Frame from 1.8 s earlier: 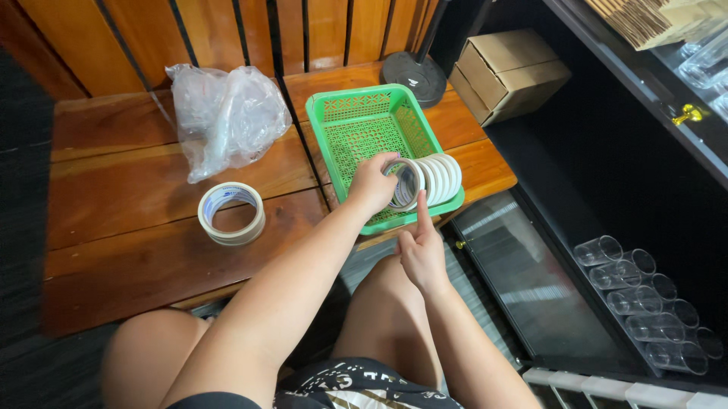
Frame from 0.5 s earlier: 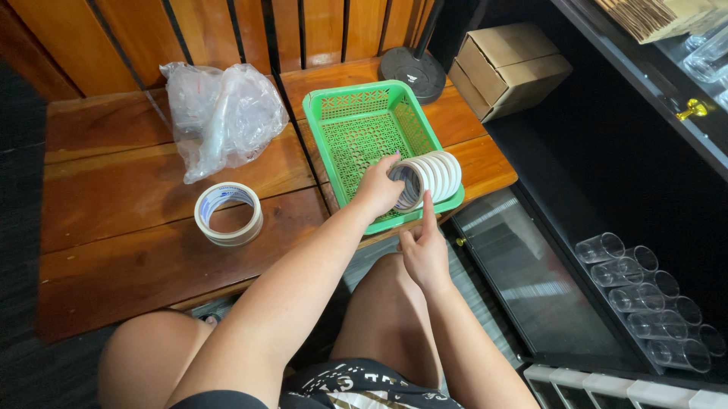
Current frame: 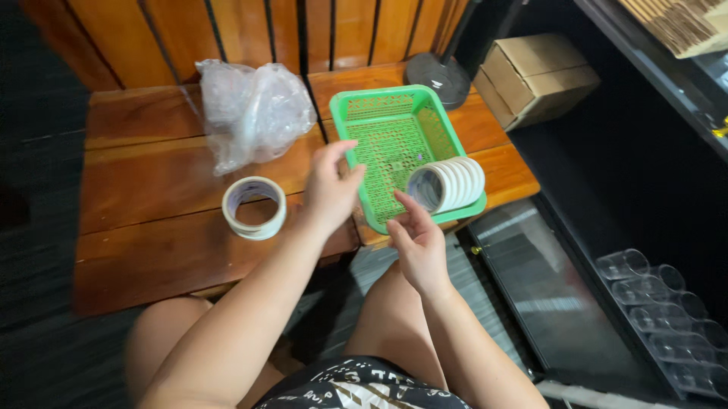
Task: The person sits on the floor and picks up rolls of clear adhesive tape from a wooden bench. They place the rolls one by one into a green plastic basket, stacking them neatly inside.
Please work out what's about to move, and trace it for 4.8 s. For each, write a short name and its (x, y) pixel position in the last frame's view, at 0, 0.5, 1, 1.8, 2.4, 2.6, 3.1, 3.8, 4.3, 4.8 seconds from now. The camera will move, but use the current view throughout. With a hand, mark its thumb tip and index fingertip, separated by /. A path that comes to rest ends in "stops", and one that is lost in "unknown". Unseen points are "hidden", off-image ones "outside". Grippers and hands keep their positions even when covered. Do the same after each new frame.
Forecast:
roll of clear tape: (254, 204) (254, 204) (254, 203) (254, 203) (255, 203) (254, 203) (254, 201) (310, 184) (401, 174) (419, 186)
left hand: (362, 169)/(352, 142) (225, 194)/(222, 176) (227, 203)/(217, 186) (227, 208)/(221, 195) (230, 209)/(222, 194) (229, 208)/(221, 195) (230, 209)/(218, 191) (280, 192)/(275, 169) (378, 173)/(383, 148) (406, 184)/(409, 160)
right hand: (391, 224)/(398, 192) (308, 226)/(308, 200) (282, 238)/(284, 196) (283, 237)/(284, 199) (281, 237)/(285, 200) (280, 238)/(283, 202) (282, 239)/(285, 198) (329, 235)/(347, 193) (410, 231)/(430, 195) (421, 245)/(437, 206)

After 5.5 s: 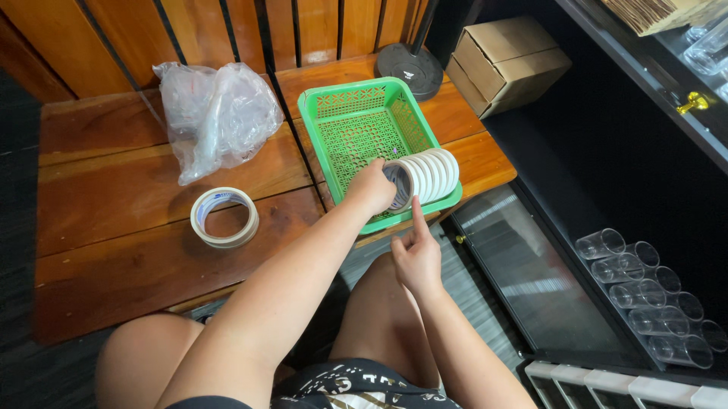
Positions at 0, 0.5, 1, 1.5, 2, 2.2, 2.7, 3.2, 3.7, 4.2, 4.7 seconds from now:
roll of clear tape: (223, 216) (223, 216) (223, 216) (223, 216) (221, 215) (219, 214) (219, 215) (219, 214) (220, 213) (220, 213) (268, 197)
left hand: (392, 184)/(384, 165) (392, 181)/(374, 154) (235, 179)/(226, 161) (180, 216)/(173, 202) (199, 221)/(189, 208) (199, 223)/(189, 209) (199, 224)/(188, 208) (198, 225)/(185, 209) (196, 227)/(185, 208) (198, 229)/(186, 209) (240, 202)/(233, 173)
right hand: (397, 242)/(414, 200) (395, 236)/(418, 198) (326, 240)/(323, 221) (274, 229)/(274, 207) (261, 233)/(255, 209) (259, 236)/(255, 208) (259, 237)/(253, 209) (261, 238)/(254, 209) (265, 236)/(257, 208) (267, 238)/(257, 206) (304, 248)/(303, 208)

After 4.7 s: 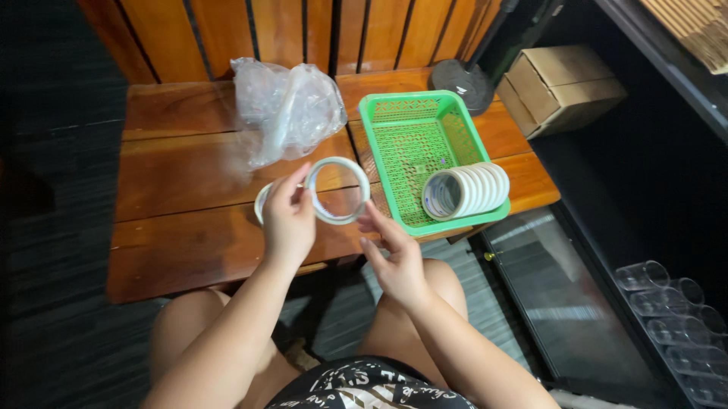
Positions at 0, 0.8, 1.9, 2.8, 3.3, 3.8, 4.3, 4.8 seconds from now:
roll of clear tape: (337, 190) (434, 187) (437, 195) stops
roll of clear tape: (265, 204) (265, 204) (265, 204) (265, 204) (265, 204) (282, 205) stops
left hand: (307, 191)/(306, 164) (424, 181)/(436, 157) (438, 188)/(437, 168) (383, 173)/(373, 146) (248, 198)/(239, 182) (259, 211)/(249, 197) stops
right hand: (363, 241)/(369, 203) (435, 247)/(454, 211) (436, 252)/(455, 214) (407, 240)/(415, 211) (324, 235)/(324, 214) (318, 220)/(315, 200) (313, 229)/(312, 202) (314, 229)/(312, 200)

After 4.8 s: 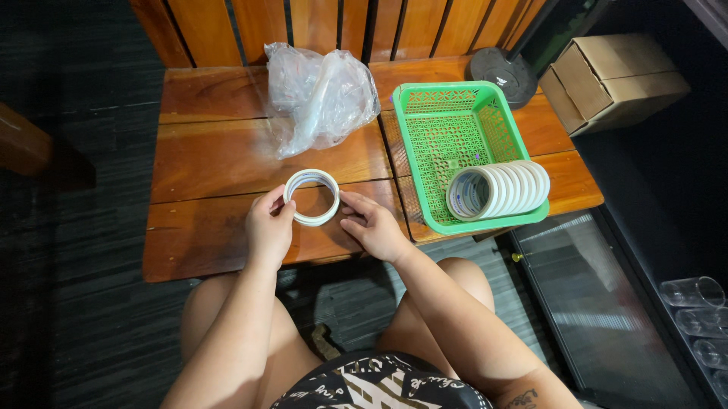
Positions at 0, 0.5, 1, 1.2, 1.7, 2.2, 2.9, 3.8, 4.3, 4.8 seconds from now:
roll of clear tape: (312, 197) (312, 196) (314, 195) (314, 193) (317, 190) (341, 187) (450, 181) (467, 193) stops
left hand: (292, 203)/(281, 188) (290, 204)/(282, 186) (288, 204)/(283, 186) (289, 204)/(284, 185) (292, 201)/(285, 183) (305, 192)/(306, 173) (421, 170)/(424, 159) (458, 184)/(462, 168) (462, 187)/(461, 171) (468, 190)/(461, 167)
right hand: (343, 222)/(341, 192) (345, 220)/(343, 193) (347, 219)/(344, 192) (347, 220)/(345, 191) (350, 216)/(349, 187) (376, 224)/(378, 190) (464, 235)/(489, 200) (470, 258)/(485, 211) stops

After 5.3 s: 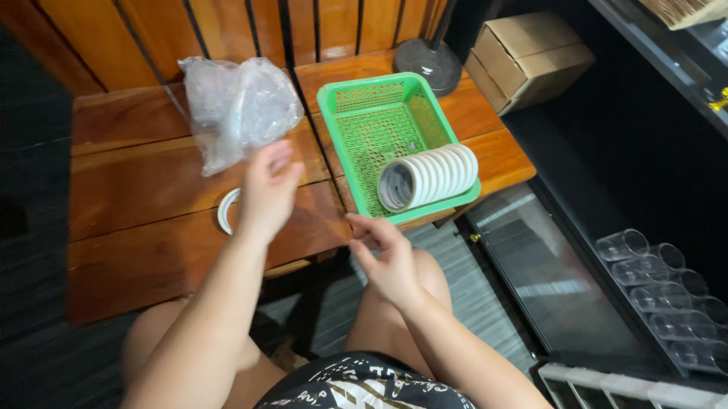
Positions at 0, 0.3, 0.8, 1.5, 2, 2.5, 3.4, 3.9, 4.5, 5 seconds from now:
roll of clear tape: (234, 211) (234, 211) (234, 211) (243, 213) (246, 210) (245, 208) (250, 202) (251, 208) stops
left hand: (299, 165)/(285, 144) (220, 199)/(212, 187) (219, 212)/(211, 200) (228, 217)/(210, 202) (223, 220)/(221, 204) (221, 212)/(222, 198) (223, 201)/(242, 195) (221, 199)/(241, 205) (222, 198)/(239, 208) (222, 196)/(237, 212)
right hand: (351, 241)/(351, 214) (301, 248)/(299, 222) (288, 213)/(289, 196) (281, 226)/(278, 202) (284, 223)/(278, 202) (287, 221)/(279, 200) (288, 208)/(283, 190) (284, 213)/(281, 191) stops

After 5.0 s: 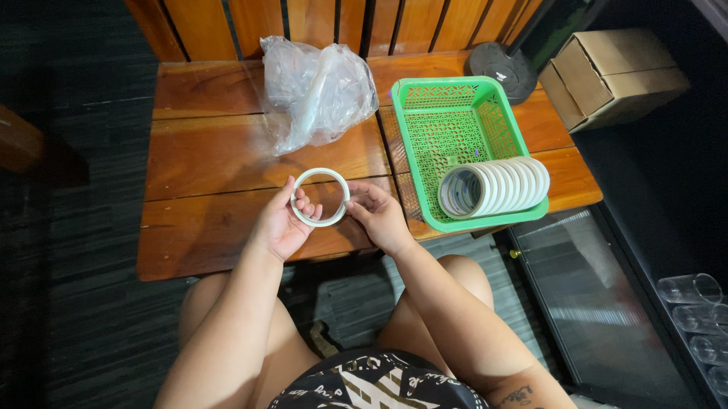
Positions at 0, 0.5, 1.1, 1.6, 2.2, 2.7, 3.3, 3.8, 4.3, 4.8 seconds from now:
roll of clear tape: (320, 197) (319, 198) (327, 191) (326, 193) (326, 191) (393, 182) (463, 183) (461, 188) stops
left hand: (291, 177)/(303, 194) (290, 178)/(303, 196) (293, 181)/(315, 180) (291, 181)/(312, 183) (290, 178)/(317, 178) (361, 166)/(366, 160) (449, 160)/(452, 151) (453, 167)/(455, 167) (457, 173)/(454, 174) (453, 176)/(454, 154)
right hand: (345, 203)/(346, 182) (344, 204)/(344, 182) (348, 201)/(352, 180) (349, 204)/(349, 184) (349, 204)/(347, 186) (413, 205)/(431, 179) (468, 227)/(496, 199) (464, 245)/(476, 207) (460, 246)/(476, 210) (463, 240)/(489, 210)

